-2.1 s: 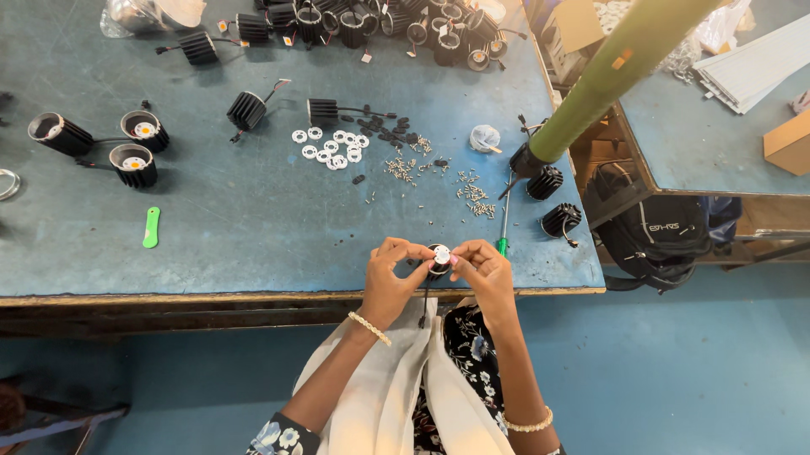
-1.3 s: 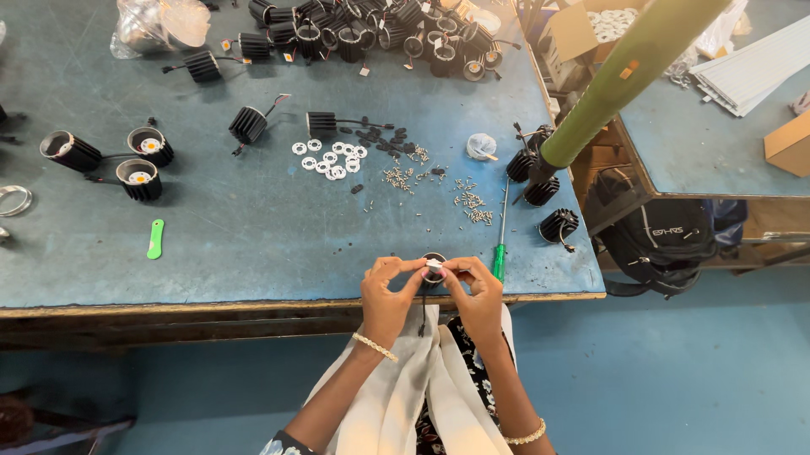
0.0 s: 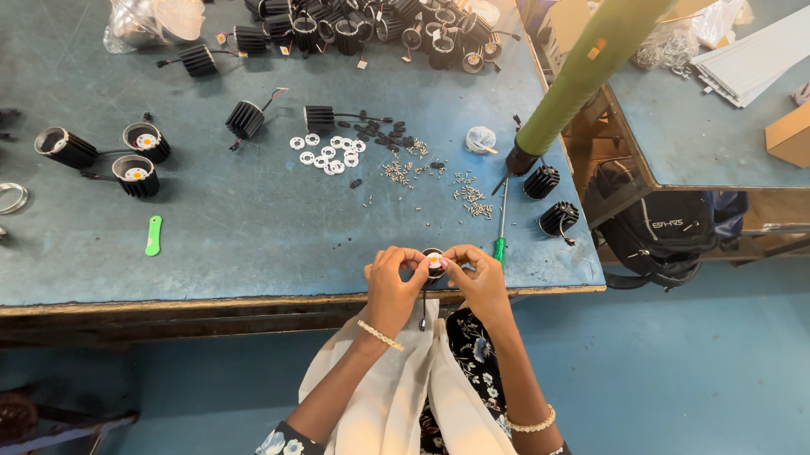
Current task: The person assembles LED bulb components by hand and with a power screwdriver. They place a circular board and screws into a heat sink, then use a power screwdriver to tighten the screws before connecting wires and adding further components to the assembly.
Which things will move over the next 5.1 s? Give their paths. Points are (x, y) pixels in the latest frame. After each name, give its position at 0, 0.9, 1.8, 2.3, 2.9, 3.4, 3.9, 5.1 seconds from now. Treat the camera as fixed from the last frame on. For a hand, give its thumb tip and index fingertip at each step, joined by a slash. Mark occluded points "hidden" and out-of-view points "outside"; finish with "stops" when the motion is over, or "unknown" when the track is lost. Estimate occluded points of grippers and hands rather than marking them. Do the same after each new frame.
black finned heat sink: (433, 267) (433, 267) (433, 267) (433, 274) (437, 270) (450, 291) (459, 305) (434, 264)
white circular LED board: (434, 262) (435, 264) (436, 270) (433, 273) (434, 271) (447, 290) (454, 303) (430, 276)
left hand: (430, 265)/(424, 265) (429, 267)/(424, 267) (435, 293)/(429, 268) (425, 293)/(436, 268) (440, 297)/(435, 272) (453, 323)/(440, 295) (454, 335)/(442, 311) (429, 300)/(430, 272)
right hand: (444, 261)/(443, 260) (446, 265)/(444, 266) (442, 267)/(444, 272) (441, 263)/(445, 267) (455, 290)/(457, 293) (455, 319)/(459, 317) (449, 317)/(448, 304) (428, 298)/(418, 255)

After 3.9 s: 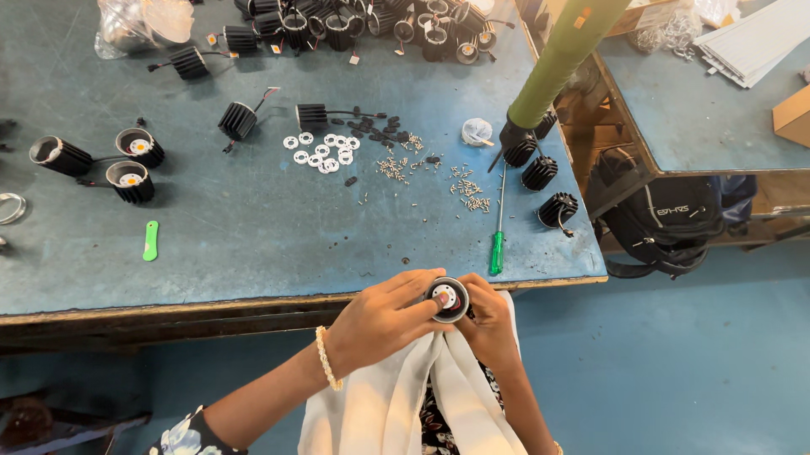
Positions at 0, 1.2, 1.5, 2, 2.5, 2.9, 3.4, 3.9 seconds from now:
black finned heat sink: (447, 300) (426, 272) (427, 273) (427, 270) stops
white circular LED board: (444, 297) (423, 270) (424, 271) (424, 269) (427, 270) stops
left hand: (445, 330)/(432, 306) (423, 295)/(423, 266) (421, 297)/(419, 268) (411, 292)/(418, 269) (412, 294)/(415, 274) (411, 296)/(416, 273) stops
right hand: (443, 311)/(442, 298) (422, 292)/(411, 249) (423, 294)/(410, 252) (423, 295)/(411, 253) (429, 290)/(413, 255) (428, 289)/(413, 255) (437, 228)/(426, 219) (412, 184)/(415, 178)

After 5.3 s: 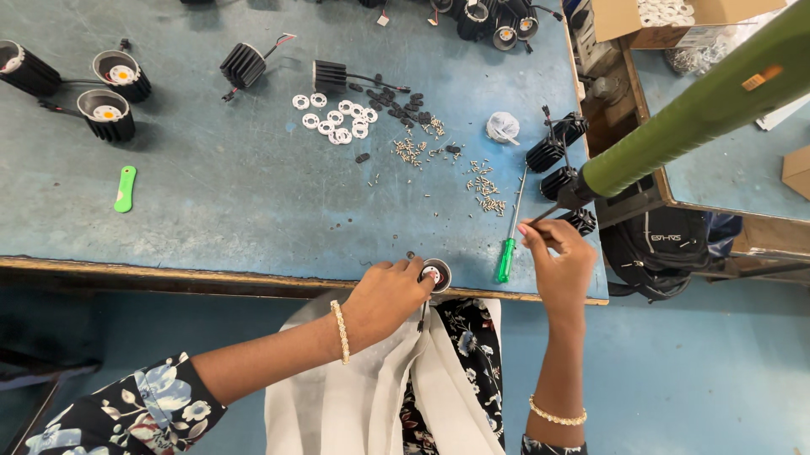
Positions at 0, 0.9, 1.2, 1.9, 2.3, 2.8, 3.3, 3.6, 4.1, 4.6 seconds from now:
green power screwdriver: (690, 121) (690, 121) (676, 93) (625, 253) (601, 243) (564, 231) (574, 221) (570, 221) (563, 221) (563, 223)
small silver screw: (523, 225) (528, 218) (513, 205) (434, 266) (432, 271) hidden hidden hidden hidden hidden
right hand: (523, 227)/(527, 225) (527, 220)/(546, 207) (618, 174)/(674, 90) (635, 290)/(616, 213) (599, 280)/(582, 217) (555, 262)/(549, 205) (562, 250)/(550, 194) (557, 248)/(544, 191) (539, 251)/(533, 192) (546, 248)/(535, 188)

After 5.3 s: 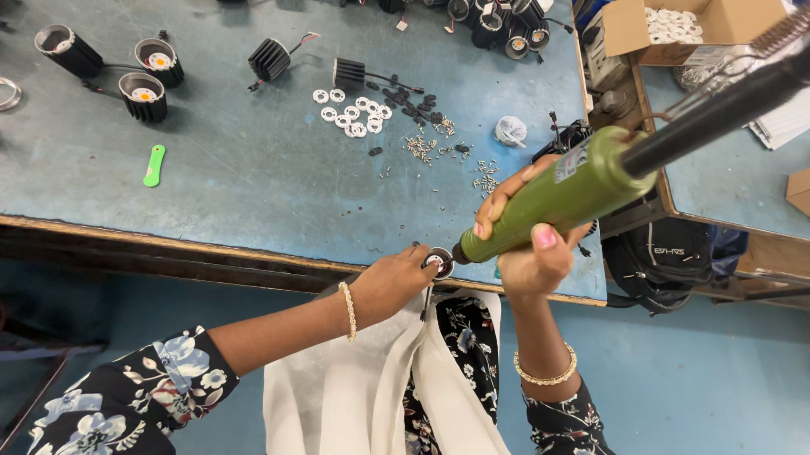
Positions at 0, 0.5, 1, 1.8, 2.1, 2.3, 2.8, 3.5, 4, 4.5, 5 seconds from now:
black finned heat sink: (438, 263) (438, 263) (437, 263) (438, 262) (438, 264) (439, 262) (444, 237) stops
white circular LED board: (434, 263) (434, 263) (433, 263) (435, 262) (434, 264) (434, 262) (442, 236) stops
green power screwdriver: (554, 198) (549, 193) (554, 196) (558, 192) (562, 192) (598, 186) (704, 210) (679, 224) (683, 234) (675, 227) (658, 237)
small silver screw: hidden hidden hidden hidden hidden hidden hidden hidden (433, 139) (448, 287) (450, 290)
left hand: (416, 281)/(430, 267) (424, 284)/(429, 268) (420, 281)/(431, 266) (413, 279)/(429, 265) (414, 281)/(428, 269) (416, 280)/(430, 267) (437, 260)/(451, 224) (436, 166)/(432, 154) (433, 138)/(428, 134) (446, 290)/(440, 287) (455, 301)/(436, 291)
right hand: (539, 226)/(534, 172) (530, 219)/(519, 167) (536, 226)/(530, 171) (543, 218)/(533, 168) (552, 217)/(537, 167) (592, 217)/(569, 164) (710, 244)/(660, 197) (682, 246)/(647, 195) (681, 255)/(656, 202) (684, 259)/(618, 214) (658, 278)/(582, 225)

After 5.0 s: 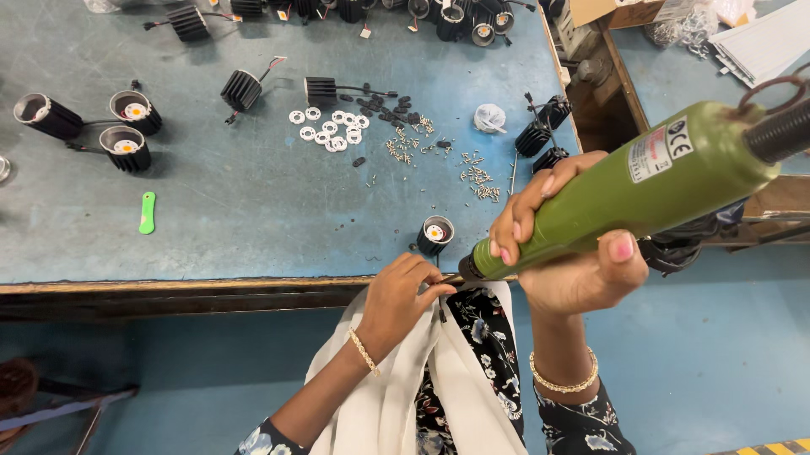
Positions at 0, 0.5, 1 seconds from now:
right hand: (623, 237)/(552, 198) (624, 234)/(555, 196) (641, 226)/(570, 192)

